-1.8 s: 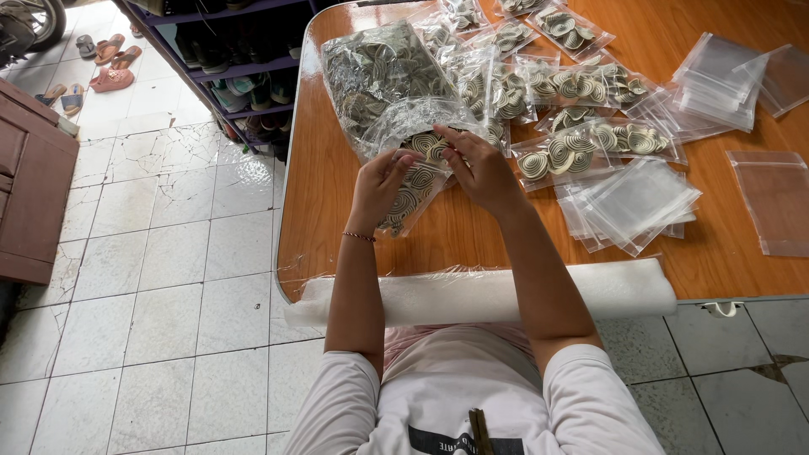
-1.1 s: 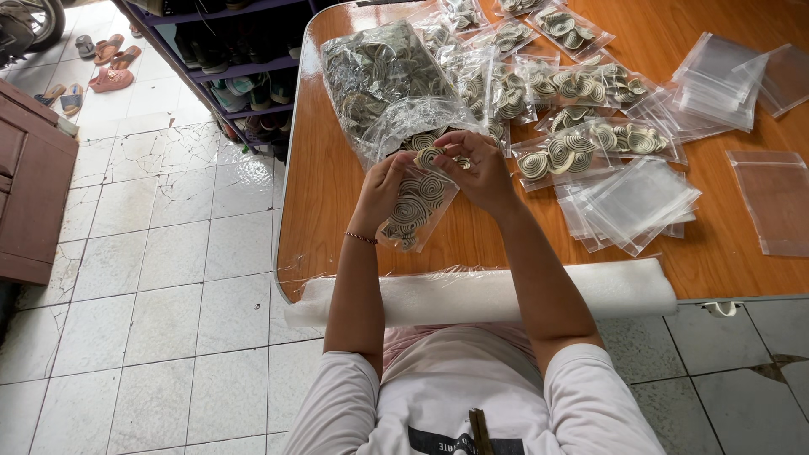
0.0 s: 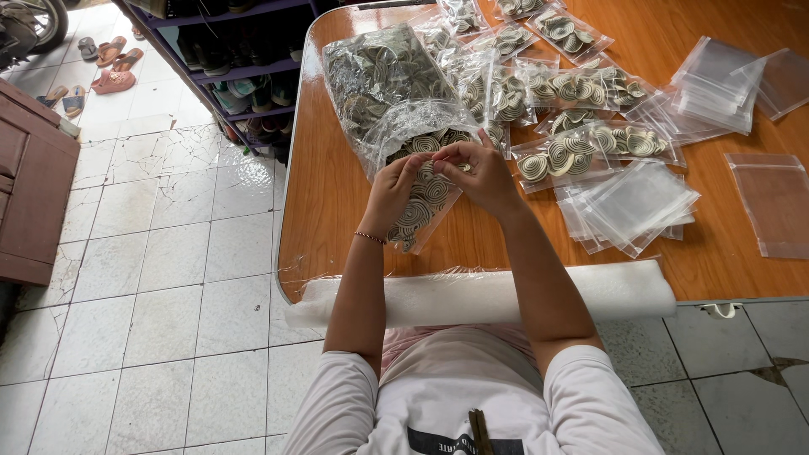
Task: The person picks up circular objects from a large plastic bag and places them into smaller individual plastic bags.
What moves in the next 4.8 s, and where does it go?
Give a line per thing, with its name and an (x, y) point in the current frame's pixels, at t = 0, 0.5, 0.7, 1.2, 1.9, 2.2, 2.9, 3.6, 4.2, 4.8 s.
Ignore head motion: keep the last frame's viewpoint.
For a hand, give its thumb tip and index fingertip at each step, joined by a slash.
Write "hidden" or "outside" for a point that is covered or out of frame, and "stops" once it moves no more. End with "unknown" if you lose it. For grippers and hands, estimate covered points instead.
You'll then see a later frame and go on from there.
small clear bag filled with spiral discs: (421, 205) (425, 204) (433, 206) (465, 203) (459, 202) (463, 198) (463, 184) (458, 198) (449, 208) (438, 184)
left hand: (417, 155)/(433, 155) (424, 154)/(441, 153) (428, 156)/(437, 134) (473, 215)/(435, 135) (437, 197)/(433, 131) (467, 193)/(450, 142) (464, 183)/(466, 163) (460, 216)/(472, 183) (418, 183)/(480, 200) (439, 180)/(469, 163)
right hand: (436, 165)/(437, 160) (441, 163)/(438, 163) (448, 167)/(446, 163) (485, 156)/(486, 157) (480, 153)/(478, 152) (476, 154)/(475, 153) (460, 159)/(460, 152) (460, 162)/(456, 164) (468, 166)/(457, 166) (462, 164)/(462, 131)

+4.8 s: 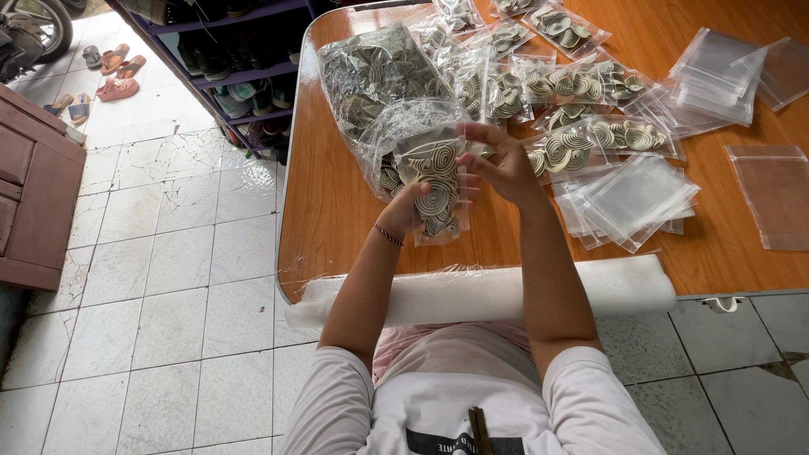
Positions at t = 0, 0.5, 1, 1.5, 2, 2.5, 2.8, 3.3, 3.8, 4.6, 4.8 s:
left hand: (434, 180)/(465, 162) (448, 174)/(450, 154) (454, 175)/(452, 156) (452, 170)/(454, 160) (443, 166)/(448, 160) (440, 169)/(440, 161) (434, 161)/(431, 152) (442, 168)/(435, 156) (443, 168)/(438, 152) (441, 170)/(442, 165) (438, 168)/(441, 163)
right hand: (456, 164)/(456, 130) (466, 144)/(462, 137) (460, 154)/(461, 153) (458, 156)/(459, 160) (453, 163)/(453, 160) (454, 161)/(453, 156) (460, 147)/(455, 145) (451, 151)/(450, 154) (459, 146)/(443, 152) (444, 174)/(445, 165) (443, 174)/(446, 167)

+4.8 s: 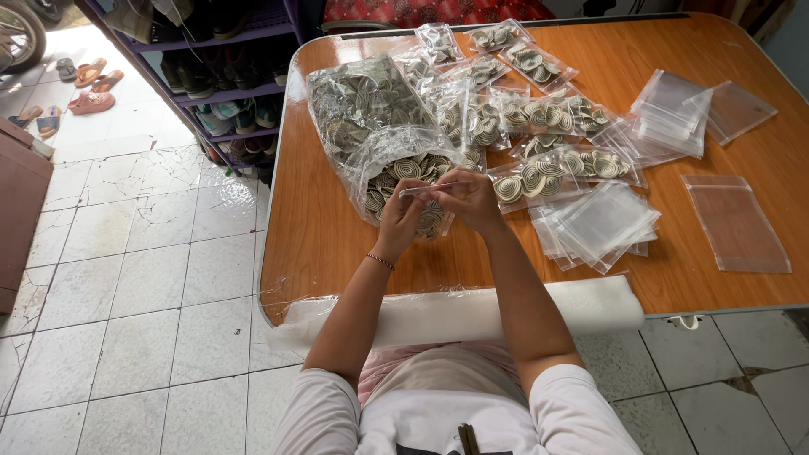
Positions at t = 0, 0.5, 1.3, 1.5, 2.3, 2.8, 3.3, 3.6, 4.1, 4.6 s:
small clear bag filled with spiral discs: (429, 209) (416, 211) (438, 195) (440, 184) (579, 142) (552, 146) stops
empty clear zip bag: (603, 221) (603, 221) (603, 221) (603, 221) (603, 221) (603, 221) (611, 214) (603, 200) (472, 104) (452, 101)
left hand: (423, 194)/(427, 189) (401, 183)/(406, 184) (396, 178)/(398, 175) (374, 175)/(377, 176) (553, 241)/(508, 172) (597, 273)/(636, 209) (595, 238)/(598, 223) (593, 173)/(599, 128) (455, 89)/(435, 85) (447, 78)/(446, 81)
right hand: (428, 199)/(431, 193) (438, 186)/(438, 181) (439, 181)/(444, 180) (427, 226)/(430, 207) (560, 152)/(559, 150) (531, 163)/(551, 133) (593, 158)/(541, 122) (588, 150)/(544, 121) (580, 154)/(532, 122) (500, 150)/(503, 134)

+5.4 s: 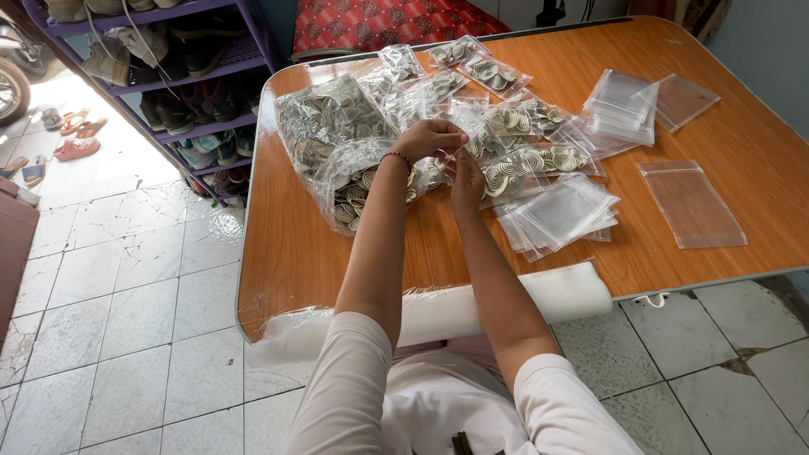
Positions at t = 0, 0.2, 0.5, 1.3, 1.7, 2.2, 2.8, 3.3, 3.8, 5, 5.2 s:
empty clear zip bag: (464, 130) (466, 129) (439, 120) (391, 124) (388, 133) (384, 126) (409, 134) (409, 137) stops
left hand: (465, 142)/(463, 139) (463, 143)/(462, 140) (449, 144)/(452, 141) (402, 181)/(401, 175) (398, 183)/(396, 179) (400, 188)/(401, 184) (389, 193)/(391, 155) (391, 194)/(391, 164) (395, 197)/(397, 166) (391, 196)/(395, 161) (387, 198)/(392, 161)
right hand: (463, 155)/(459, 144) (460, 154)/(463, 140) (452, 157)/(451, 141) (405, 186)/(398, 157) (404, 190)/(394, 168) (406, 185)/(405, 179) (393, 193)/(398, 190) (399, 193)/(396, 179) (400, 195)/(406, 195) (394, 192)/(395, 190) (394, 200)/(401, 193)

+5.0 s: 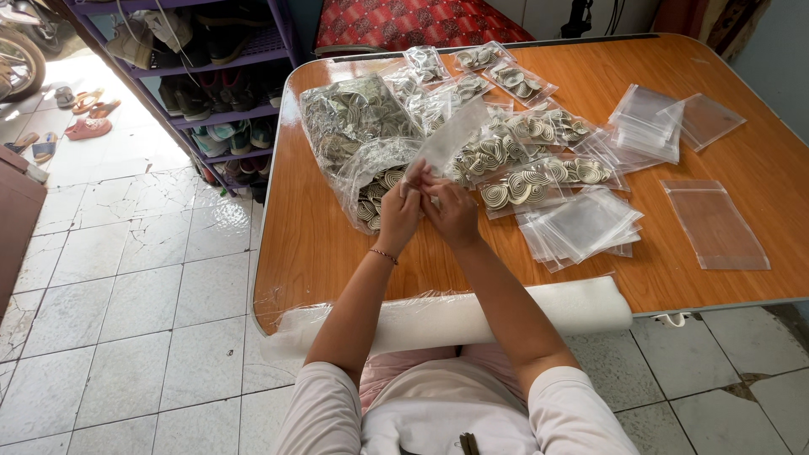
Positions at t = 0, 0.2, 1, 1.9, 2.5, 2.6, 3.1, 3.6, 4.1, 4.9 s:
empty clear zip bag: (449, 139) (449, 140) (452, 166) (446, 173) (446, 174) (448, 171) (454, 174) (448, 181) (453, 185) (448, 151)
left hand: (418, 194)/(425, 159) (413, 195)/(421, 158) (409, 209)/(411, 214) (406, 219)/(405, 220) (407, 217)/(408, 219) (406, 216)/(409, 217) (409, 208)/(410, 207) (407, 214)/(425, 209) (412, 215)/(420, 211) (417, 198)/(434, 175)
right hand: (421, 190)/(423, 188) (420, 198)/(427, 191) (417, 209)/(421, 203) (415, 217)/(420, 214) (415, 219)/(420, 217) (413, 216)/(419, 213) (417, 209)/(427, 211) (410, 213)/(420, 219) (411, 216)/(420, 218) (425, 200)/(422, 180)

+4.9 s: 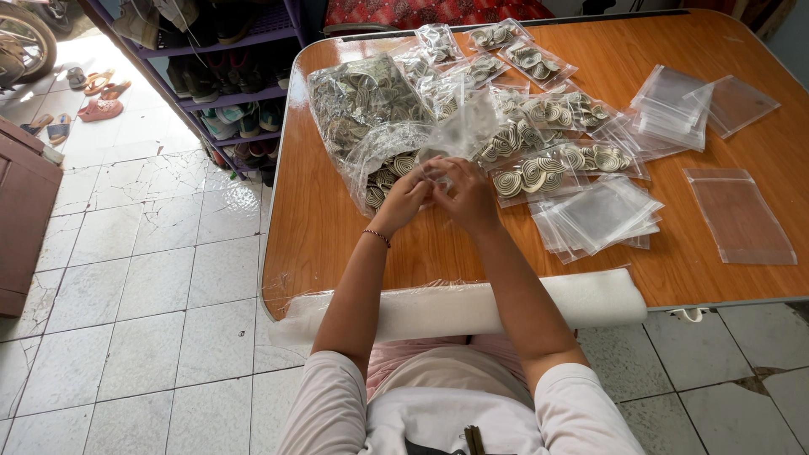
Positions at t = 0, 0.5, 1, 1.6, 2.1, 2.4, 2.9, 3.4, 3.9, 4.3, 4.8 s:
empty clear zip bag: (460, 136) (462, 153) (458, 168) (439, 110) (476, 113) (444, 108) (417, 136) (421, 143) (451, 131) (431, 136) (452, 121)
left hand: (428, 186)/(446, 161) (433, 181)/(447, 174) (420, 195)/(426, 205) (434, 167)/(441, 141) (467, 195)/(420, 136) (464, 195)/(448, 147) (433, 172)/(428, 190) (401, 162)/(417, 182) (403, 178)/(412, 191) (453, 183)/(448, 152) (438, 174)/(440, 146)
right hand: (435, 187)/(433, 167) (436, 186)/(438, 185) (425, 199)/(429, 196) (441, 168)/(474, 143) (481, 156)/(496, 146) (469, 163)/(481, 150) (471, 164)/(471, 155) (474, 166)/(475, 166) (493, 163)/(492, 161) (478, 164)/(480, 162) (435, 180)/(440, 180)

